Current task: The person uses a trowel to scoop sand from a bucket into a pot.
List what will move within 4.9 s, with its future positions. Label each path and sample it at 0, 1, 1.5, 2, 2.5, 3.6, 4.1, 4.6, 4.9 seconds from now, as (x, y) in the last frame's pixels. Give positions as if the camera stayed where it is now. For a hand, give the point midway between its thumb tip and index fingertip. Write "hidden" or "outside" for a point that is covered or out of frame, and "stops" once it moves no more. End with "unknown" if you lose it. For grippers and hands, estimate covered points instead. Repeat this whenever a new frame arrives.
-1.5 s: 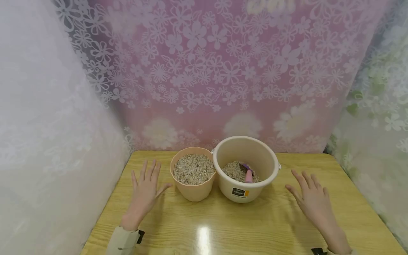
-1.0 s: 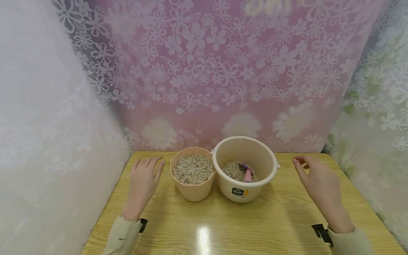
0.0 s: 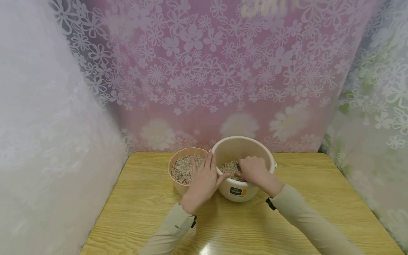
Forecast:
purple trowel with pink handle: (240, 169) (244, 163) (245, 162) (248, 161) (240, 158) (248, 164) (242, 164) (238, 169) (237, 169)
right hand: (243, 172) (257, 161) (258, 154) (260, 150) (254, 148) (260, 159) (255, 160) (249, 164) (247, 167)

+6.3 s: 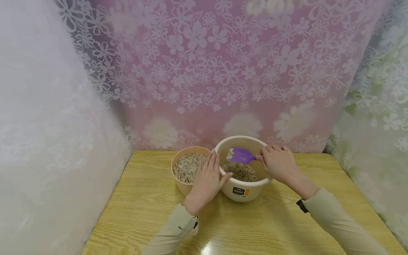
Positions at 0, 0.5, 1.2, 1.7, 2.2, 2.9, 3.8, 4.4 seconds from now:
purple trowel with pink handle: (247, 157) (248, 152) (226, 150) (208, 158) (212, 152) (246, 145) (254, 163) (248, 162)
left hand: (229, 163) (225, 162) (185, 166) unknown
right hand: (264, 158) (265, 153) (243, 149) (222, 150) (229, 144) (262, 140) (266, 154) (261, 159)

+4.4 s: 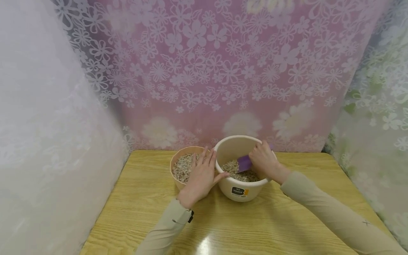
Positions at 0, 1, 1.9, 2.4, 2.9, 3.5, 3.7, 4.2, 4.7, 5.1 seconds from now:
purple trowel with pink handle: (247, 162) (239, 168) (239, 164) (244, 156) (251, 157) (253, 158) (252, 158) (250, 158) (243, 149) (226, 146)
left hand: (226, 162) (226, 161) (226, 161) (226, 161) (226, 161) (224, 161) (219, 161) (187, 161) unknown
right hand: (260, 158) (249, 164) (250, 162) (258, 155) (266, 158) (266, 159) (266, 159) (264, 159) (258, 151) (241, 145)

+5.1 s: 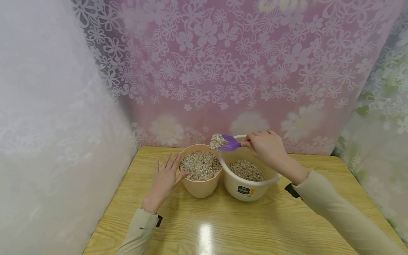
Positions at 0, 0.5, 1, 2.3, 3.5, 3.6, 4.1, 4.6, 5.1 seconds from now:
purple trowel with pink handle: (233, 145) (213, 150) (210, 149) (254, 148) (259, 162) (258, 162) (250, 165) (245, 169) (245, 166)
left hand: (189, 163) (189, 163) (189, 163) (191, 161) (234, 160) stops
right hand: (248, 144) (225, 147) (225, 140) (272, 148) (269, 151) (268, 152) (263, 158) (256, 163) (256, 163)

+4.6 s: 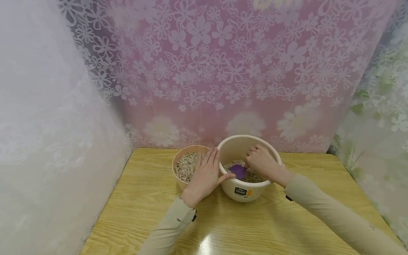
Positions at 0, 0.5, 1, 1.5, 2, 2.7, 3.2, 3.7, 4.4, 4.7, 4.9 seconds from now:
purple trowel with pink handle: (241, 170) (241, 167) (246, 156) (256, 155) (258, 157) (259, 157) (256, 153) (235, 147) (207, 156) (204, 157) (207, 155)
right hand: (252, 164) (253, 164) (261, 155) (271, 155) (274, 157) (274, 158) (271, 154) (250, 146) (219, 151) (217, 150) (224, 143)

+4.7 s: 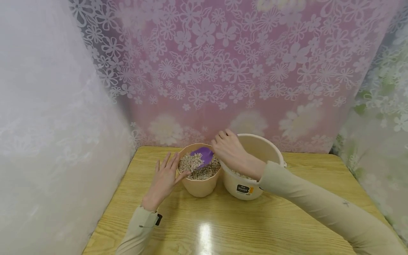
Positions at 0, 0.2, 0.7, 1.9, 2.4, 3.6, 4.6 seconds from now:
purple trowel with pink handle: (207, 154) (210, 153) (221, 144) (258, 164) (254, 162) (243, 169) (258, 154)
left hand: (189, 162) (189, 163) (189, 162) (233, 158) unknown
right hand: (220, 148) (227, 142) (239, 140) (270, 156) (267, 155) (252, 165) (272, 155)

